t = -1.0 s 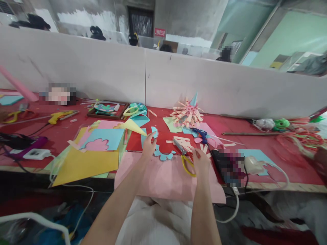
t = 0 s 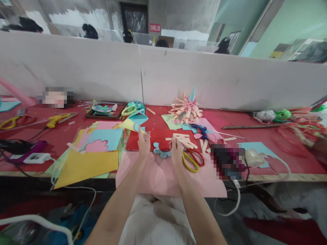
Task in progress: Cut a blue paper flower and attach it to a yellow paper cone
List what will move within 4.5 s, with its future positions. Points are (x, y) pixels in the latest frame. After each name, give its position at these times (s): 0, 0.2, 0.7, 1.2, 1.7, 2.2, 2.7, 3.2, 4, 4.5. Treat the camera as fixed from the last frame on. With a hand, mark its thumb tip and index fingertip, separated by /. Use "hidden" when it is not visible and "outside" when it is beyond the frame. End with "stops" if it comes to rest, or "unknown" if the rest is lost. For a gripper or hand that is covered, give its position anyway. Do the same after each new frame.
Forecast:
blue paper flower ring: (162, 152) (162, 152) (164, 152) (164, 152) (164, 140) (162, 138) (160, 143) (160, 137) (162, 138) (161, 140)
left hand: (151, 135)/(153, 131) (156, 138)/(156, 140) (160, 147)/(157, 146) (159, 151)/(162, 146) (155, 142)/(153, 141) (155, 142)/(152, 140) (157, 142)/(156, 141) (154, 137)/(155, 140) (160, 143)/(157, 144) (158, 140)/(158, 142)
right hand: (174, 138)/(171, 145) (175, 137)/(172, 142) (177, 137)/(176, 141) (177, 137)/(176, 142) (180, 137)/(178, 138) (164, 140)/(164, 139) (162, 143)/(163, 137) (164, 141)/(165, 143) (169, 138)/(168, 141) (166, 140)/(165, 141)

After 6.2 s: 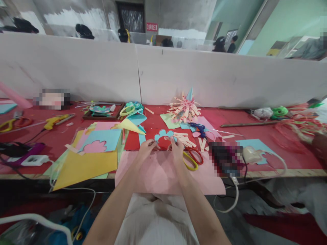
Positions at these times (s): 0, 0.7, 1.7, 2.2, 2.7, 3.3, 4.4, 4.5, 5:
blue paper flower ring: (164, 134) (159, 132) (164, 139) (165, 139) (166, 139) (164, 140) (164, 139) (164, 139) (157, 134)
left hand: (158, 142)/(156, 145) (151, 137)/(153, 139) (155, 145)/(162, 140) (160, 145)/(158, 134) (158, 143)/(158, 134) (155, 140)/(157, 138) (158, 145)/(159, 143) (159, 144)/(159, 145) (152, 137)/(156, 141)

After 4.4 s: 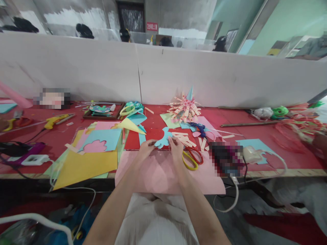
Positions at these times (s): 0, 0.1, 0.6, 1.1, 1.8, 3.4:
blue paper flower ring: (164, 139) (164, 139) (157, 134) (159, 139) (162, 141) (164, 142)
left hand: (158, 144)/(159, 142) (159, 144)/(159, 144) (152, 136)/(156, 141) (154, 139)/(152, 139) (158, 141)/(155, 139) (156, 141)/(153, 145)
right hand: (169, 136)/(169, 138) (169, 136)/(169, 139) (170, 137)/(169, 140) (173, 136)/(172, 137) (171, 137)/(170, 141) (173, 136)/(174, 143)

